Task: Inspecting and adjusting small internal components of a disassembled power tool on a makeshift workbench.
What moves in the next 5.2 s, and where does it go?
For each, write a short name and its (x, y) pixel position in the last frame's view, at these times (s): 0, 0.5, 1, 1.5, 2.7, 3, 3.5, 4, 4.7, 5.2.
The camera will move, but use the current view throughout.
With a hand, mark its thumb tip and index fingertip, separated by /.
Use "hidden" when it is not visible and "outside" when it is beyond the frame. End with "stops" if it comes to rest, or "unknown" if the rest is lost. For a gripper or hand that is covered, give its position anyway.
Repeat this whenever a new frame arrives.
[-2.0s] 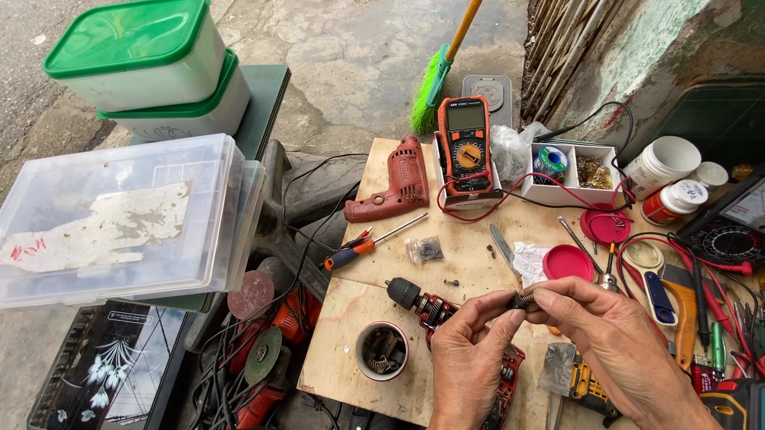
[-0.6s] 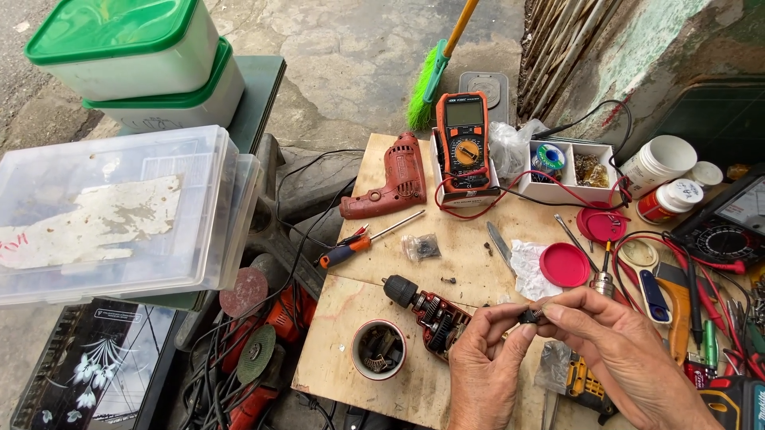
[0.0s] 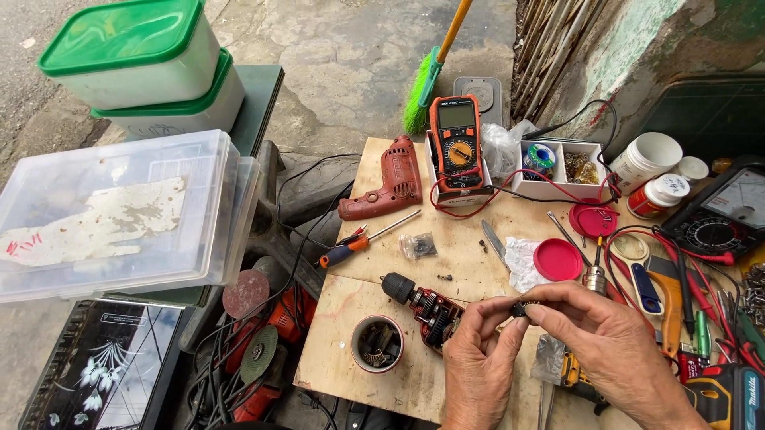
small black plastic brush holder: (518, 309) (521, 311) (518, 310) (515, 308) (505, 301) (507, 304) (511, 308) (514, 308) (503, 304) (507, 305)
left hand: (524, 327)/(516, 304) (524, 331)/(515, 307) (520, 327)/(512, 305) (519, 324)/(509, 304) (490, 306)/(505, 292) (488, 306)/(510, 297) (494, 309)/(510, 297) (501, 312)/(511, 296) (488, 305)/(503, 291) (489, 308)/(507, 292)
right hand: (538, 320)/(524, 303) (551, 312)/(536, 297) (541, 320)/(529, 301) (540, 325)/(527, 293) (546, 315)/(535, 289) (537, 322)/(533, 298) (536, 324)/(533, 302) (538, 321)/(538, 308) (531, 330)/(523, 308) (535, 320)/(530, 305)

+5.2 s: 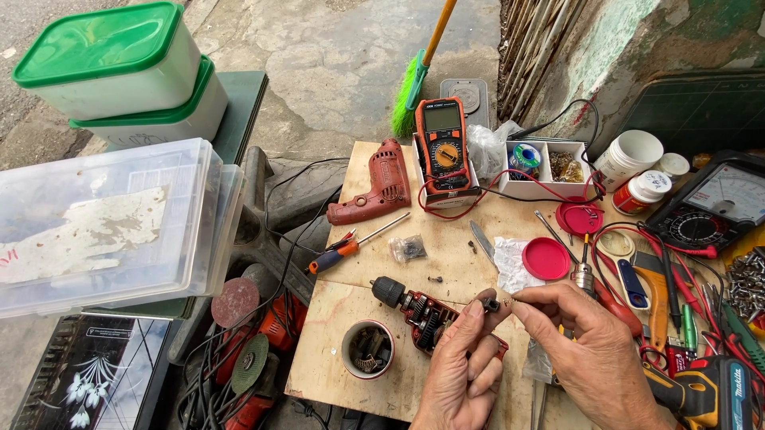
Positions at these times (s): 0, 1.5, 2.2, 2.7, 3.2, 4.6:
right hand: (518, 319)/(513, 304) (517, 325)/(508, 305) (518, 319)/(513, 293) (529, 304)/(514, 298) (502, 333)/(496, 306) (510, 327)/(506, 303)

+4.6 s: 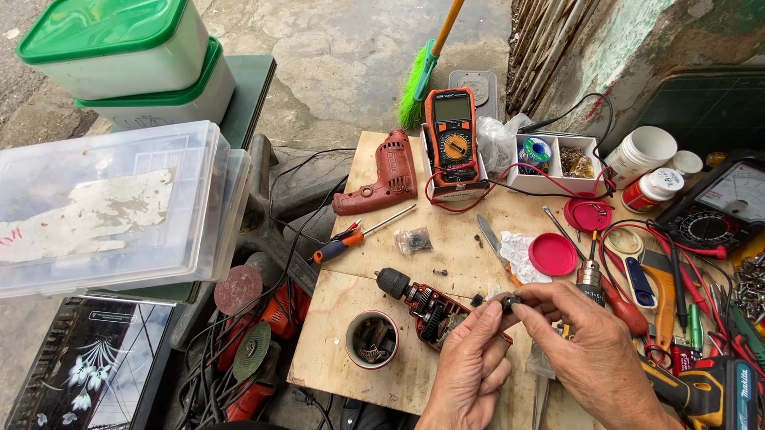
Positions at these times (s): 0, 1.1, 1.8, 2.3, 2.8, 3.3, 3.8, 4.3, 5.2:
left hand: (490, 309)/(507, 301) (507, 315)/(505, 295) (492, 308)/(491, 291) (490, 309)/(490, 293) (486, 306)/(495, 290) (487, 308)/(495, 292) (490, 308)/(498, 294) stops
right hand: (522, 322)/(519, 297) (537, 307)/(524, 300) (521, 319)/(508, 294) (517, 330)/(505, 297) (533, 310)/(516, 301) (529, 309)/(507, 294) (524, 312)/(510, 297) (521, 320)/(509, 301) (520, 320)/(513, 303)

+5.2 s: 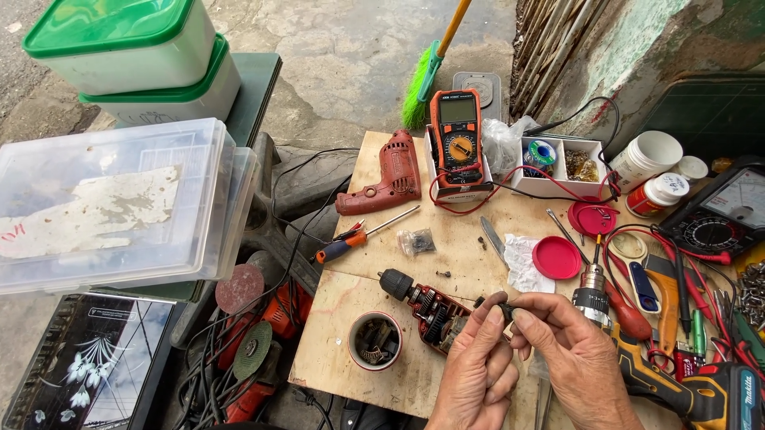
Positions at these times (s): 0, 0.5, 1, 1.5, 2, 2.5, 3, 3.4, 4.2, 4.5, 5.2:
left hand: (492, 315)/(505, 297) (493, 318)/(504, 301) (488, 314)/(497, 299) (486, 310)/(491, 292) (510, 321)/(499, 293) (509, 321)/(502, 299) (502, 319)/(494, 297) (501, 317)/(496, 297) (492, 324)/(507, 307) (493, 324)/(510, 310) (500, 325)/(511, 312)
right hand: (522, 324)/(515, 307) (523, 327)/(515, 309) (533, 315)/(510, 301) (524, 321)/(515, 307) (532, 311)/(523, 304) (533, 311)/(522, 304) (529, 323)/(511, 300) (530, 321)/(508, 298) (532, 320)/(511, 308) (528, 321)/(505, 312) (543, 317)/(519, 307)

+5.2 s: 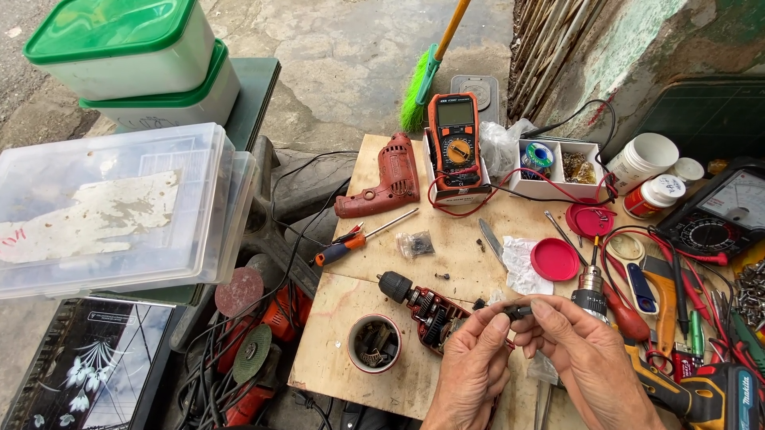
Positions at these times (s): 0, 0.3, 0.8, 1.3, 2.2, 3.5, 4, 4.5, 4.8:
small black plastic brush holder: (515, 313) (519, 308) (519, 309) (515, 310) (507, 314) (512, 319) (504, 311) (442, 288) (441, 281)
left hand: (500, 321)/(511, 309) (505, 318)/(516, 301) (504, 319)/(513, 300) (500, 316)/(513, 302) (494, 315)/(512, 299) (497, 320)/(512, 298) (497, 321)/(496, 300) (428, 294)/(433, 273) (428, 286)/(437, 265)
right hand: (544, 314)/(520, 304) (548, 316)/(533, 301) (547, 316)/(537, 305) (540, 320)/(531, 307) (526, 331)/(520, 314) (528, 342)/(537, 320) (527, 325)/(526, 310) (516, 283)/(513, 278) (513, 278)/(515, 263)

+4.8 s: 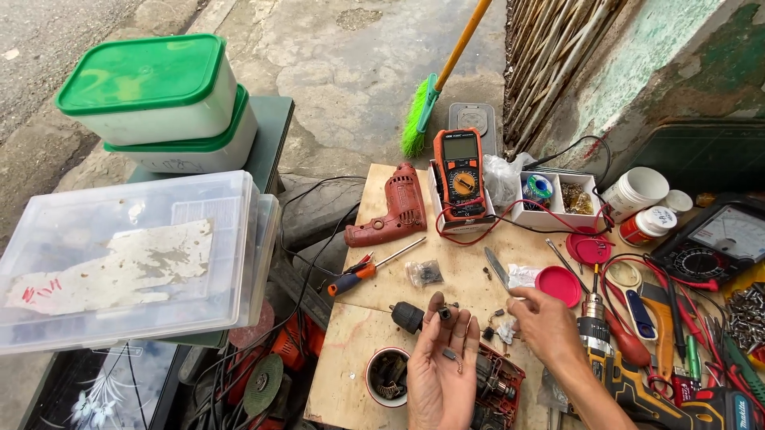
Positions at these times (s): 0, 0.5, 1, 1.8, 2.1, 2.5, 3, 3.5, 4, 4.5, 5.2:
small black plastic brush holder: (445, 314) (446, 321) (445, 235) (463, 246) (457, 241) (466, 256) (492, 256) (497, 258) (492, 257) stops
small worn carbon brush with spring: (486, 272) (486, 272) (486, 272) (486, 272) (477, 274) (489, 263) (514, 243) (518, 243) (508, 251) stops
left hand: (432, 320)/(439, 297) (437, 328)/(441, 298) (431, 240)/(440, 220) (459, 247)/(461, 242) (449, 236)/(454, 228) (464, 253)/(468, 249) (493, 260)/(490, 249) (496, 264)/(496, 251) (492, 268)/(489, 252) (493, 270)/(487, 253) (492, 275)/(489, 237)
right hand: (511, 306)/(512, 290) (452, 372)/(450, 362) (499, 304)/(500, 307) (483, 252)/(479, 253) (478, 267)/(480, 267) (480, 272)/(480, 273) (530, 252)/(518, 241) (535, 254)/(521, 244) (516, 269)/(514, 256) (507, 278)/(512, 259) (509, 276)/(514, 258)

